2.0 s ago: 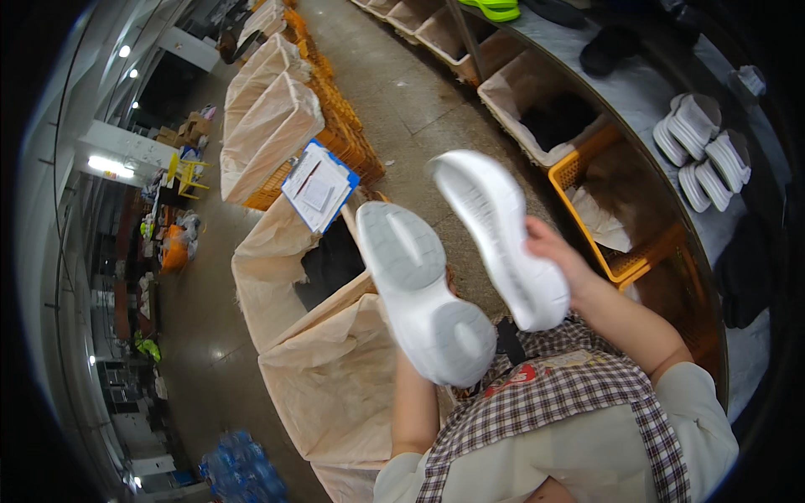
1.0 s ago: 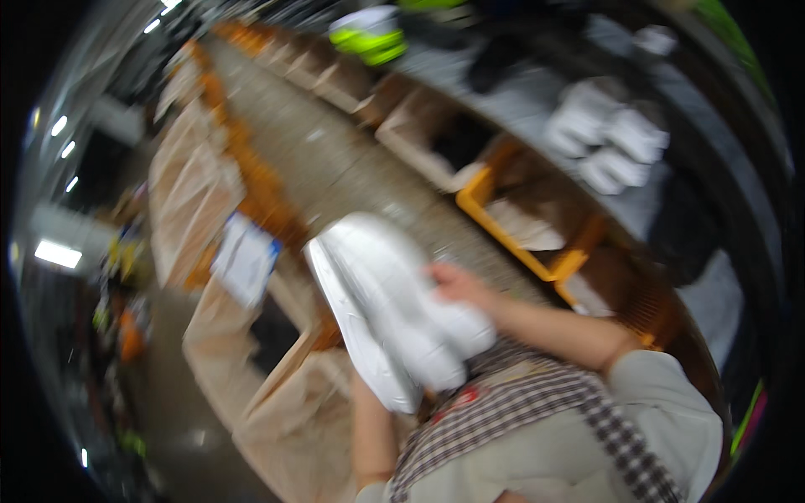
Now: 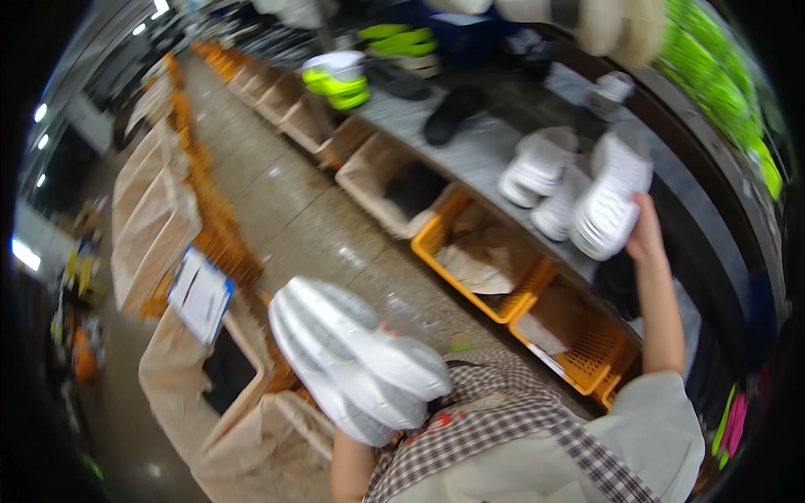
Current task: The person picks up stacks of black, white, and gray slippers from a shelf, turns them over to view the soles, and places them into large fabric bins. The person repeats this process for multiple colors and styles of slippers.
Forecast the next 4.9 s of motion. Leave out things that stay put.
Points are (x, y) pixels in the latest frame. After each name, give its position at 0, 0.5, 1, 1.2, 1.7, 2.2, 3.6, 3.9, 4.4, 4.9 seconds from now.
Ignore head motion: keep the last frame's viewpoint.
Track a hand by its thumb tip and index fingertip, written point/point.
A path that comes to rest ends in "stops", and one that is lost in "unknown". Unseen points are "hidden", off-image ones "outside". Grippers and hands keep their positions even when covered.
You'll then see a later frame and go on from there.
stack of white soles with gray tread: (356, 358) (364, 364) (408, 408) (430, 416) (337, 485) (319, 450) hidden hidden hidden hidden
stack of white soles: (611, 195) (400, 309) (408, 364) (419, 381) (309, 430) (312, 425) hidden hidden hidden hidden
stack of white soles with gray tread: (610, 93) (610, 93) (610, 93) (610, 93) (610, 93) (610, 93) (610, 93) (602, 101) (582, 118) (550, 146)
left hand: (327, 345)/(375, 324) (346, 350)/(366, 335) (357, 434)/(327, 393) (398, 461)/(379, 425) outside/(349, 502) (344, 462)/(323, 466) (354, 350)/(331, 332) (414, 404)/(390, 407) (410, 405)/(386, 409) (402, 337)/(381, 302)
right hand: (630, 192)/(616, 181) (411, 329)/(400, 274) (406, 370)/(367, 371) (411, 396)/(388, 406) (328, 351)/(323, 347) (435, 366)/(435, 362) (611, 124)/(615, 129) (606, 112)/(604, 117) (623, 114)/(617, 116) (619, 221)/(589, 203)

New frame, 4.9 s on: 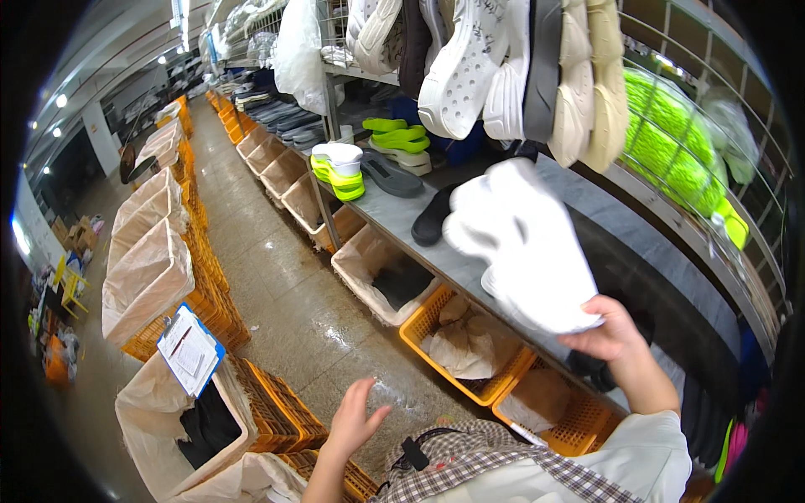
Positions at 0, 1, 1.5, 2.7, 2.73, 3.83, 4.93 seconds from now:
stack of white soles with gray tread: (526, 245) (324, 435) (339, 441) (306, 428) (311, 431) (317, 438) (336, 444)
left hand: (390, 412)/(371, 381) (296, 421)/(330, 407) (320, 423)/(350, 412) (291, 427)/(303, 403) (292, 427)/(303, 403) (276, 472)/(300, 443) (316, 440)/(329, 421)
right hand: (585, 305)/(560, 292) (331, 412)/(336, 407) (346, 411)/(349, 414) (365, 464)/(343, 416) (364, 459)/(342, 414) (406, 394)/(356, 396) (383, 432)/(358, 417)

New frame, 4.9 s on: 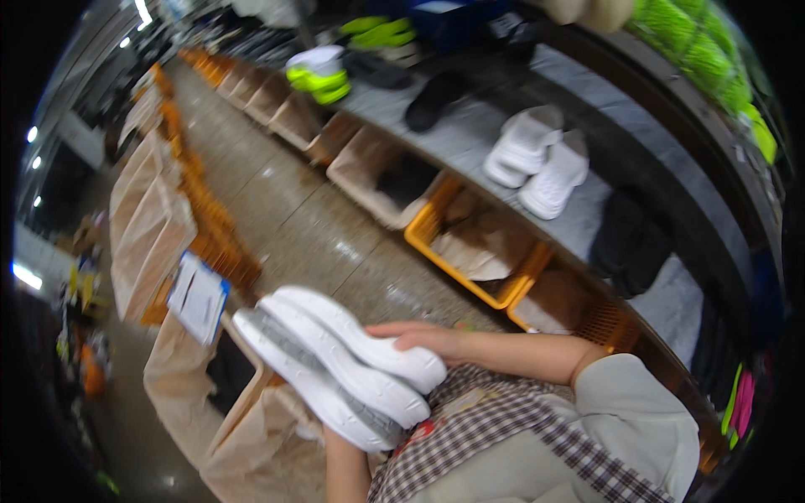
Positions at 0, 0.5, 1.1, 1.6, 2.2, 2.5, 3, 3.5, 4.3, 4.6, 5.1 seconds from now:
stack of white soles with gray tread: (340, 365) (340, 354) (348, 350) (255, 409) (326, 486) (347, 468) (356, 459) hidden hidden hidden hidden
stack of white soles: (523, 145) (524, 146) (509, 141) (297, 362) (336, 465) (363, 449) (382, 450) hidden hidden hidden hidden
stack of black soles: hidden hidden hidden hidden hidden hidden hidden (510, 35) (510, 35) (516, 36) (413, 37)
left hand: (320, 362)/(333, 339) (336, 358)/(351, 337) (328, 357)/(337, 333) (280, 404)/(250, 431) (326, 480)/(298, 490) (352, 453)/(331, 470) (362, 453)/(345, 473) (317, 445)/(297, 455) (301, 244)/(288, 228) (322, 236)/(315, 218) (299, 216)/(297, 195)
right hand: (389, 345)/(363, 331) (543, 133)/(548, 139) (519, 133)/(507, 141) (313, 395)/(291, 345) (347, 457)/(344, 453) (371, 444)/(373, 443) (337, 482)/(332, 480) (321, 431)/(315, 429) (549, 61)/(559, 74) (554, 61)/(557, 65) (525, 108)/(522, 107)

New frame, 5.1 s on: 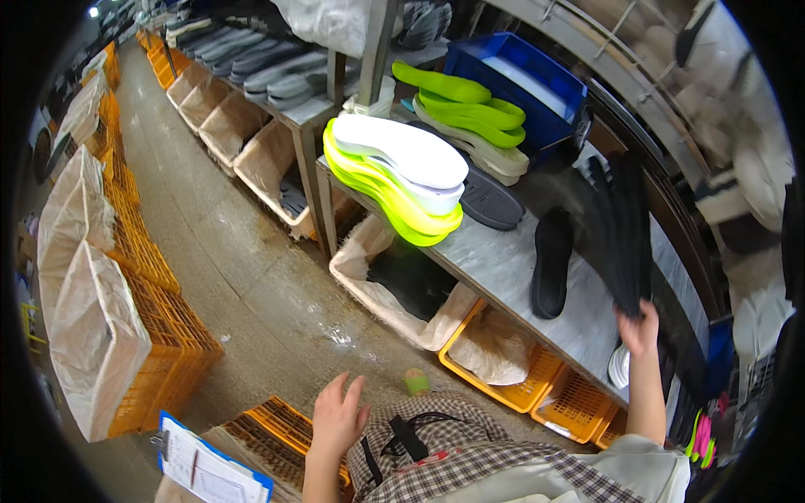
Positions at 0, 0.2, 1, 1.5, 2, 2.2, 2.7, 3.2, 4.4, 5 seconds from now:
stack of black soles: (619, 233) (478, 354) (271, 423) (318, 411) (306, 410) (301, 426) (293, 425) (312, 405) (330, 400) (566, 345)
left hand: (369, 407)/(360, 380) (384, 418)/(367, 366) (273, 363)/(308, 343) (288, 370)/(288, 321) (249, 398)/(285, 378) (245, 420)/(275, 393) (241, 405)/(269, 384) (277, 387)/(275, 356) (311, 382)/(336, 363) (536, 374)/(519, 316)
right hand: (638, 300)/(627, 287) (542, 407)/(529, 368) (367, 467)/(365, 373) (381, 371)/(354, 346) (424, 376)/(371, 331) (436, 366)/(376, 340) (415, 401)/(351, 364) (359, 431)/(345, 354) (363, 427)/(364, 351) (560, 369)/(544, 336)

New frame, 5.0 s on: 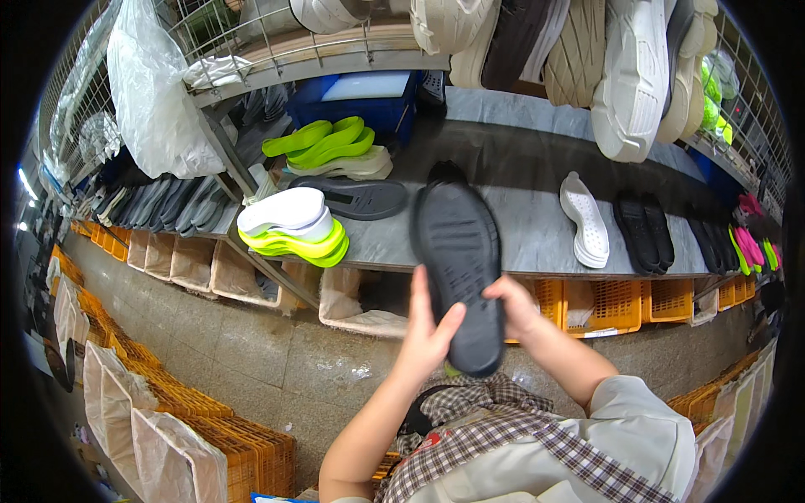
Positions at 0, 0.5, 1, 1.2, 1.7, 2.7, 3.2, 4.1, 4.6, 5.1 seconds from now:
stack of black soles: (458, 270) (503, 209) stops
stack of black soles: (431, 92) (431, 92) (431, 92) (441, 90) (459, 89) (248, 403) (255, 428) (301, 427) stops
left hand: (457, 306)/(422, 270) (463, 277)/(468, 267) (445, 292)/(440, 272) (412, 335)/(402, 323) (406, 354)/(396, 342) (258, 411)/(258, 379) (278, 419)/(264, 398) (290, 421)/(302, 394) (277, 434)/(285, 408) (275, 421)/(283, 402)
right hand: (487, 291)/(465, 272) (517, 206)/(507, 212) (457, 118)/(462, 114) (444, 98)/(443, 101) (493, 87)/(487, 91) (317, 400)/(292, 353) (328, 403)/(284, 376) (350, 413)/(324, 373) (369, 378)/(333, 365) (375, 383)/(344, 392)

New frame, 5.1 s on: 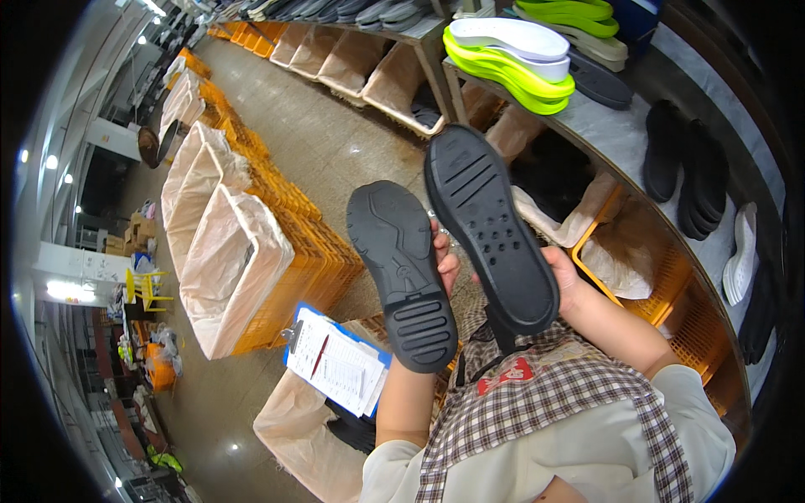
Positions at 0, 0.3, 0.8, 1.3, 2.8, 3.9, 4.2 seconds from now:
stack of black soles: (447, 254) (449, 250) (467, 246) (554, 234) (636, 72) hidden hidden
left hand: (400, 237)/(421, 220) (393, 240)/(413, 218) (417, 226)/(430, 206) (525, 221)/(497, 181) (529, 180)/(544, 150) (321, 117)/(322, 111) (327, 104)/(330, 97)
right hand: (537, 252)/(489, 243) (553, 241)/(500, 237) (552, 259)/(515, 222) (579, 266)/(554, 225) (615, 143)/(629, 113) outside outside

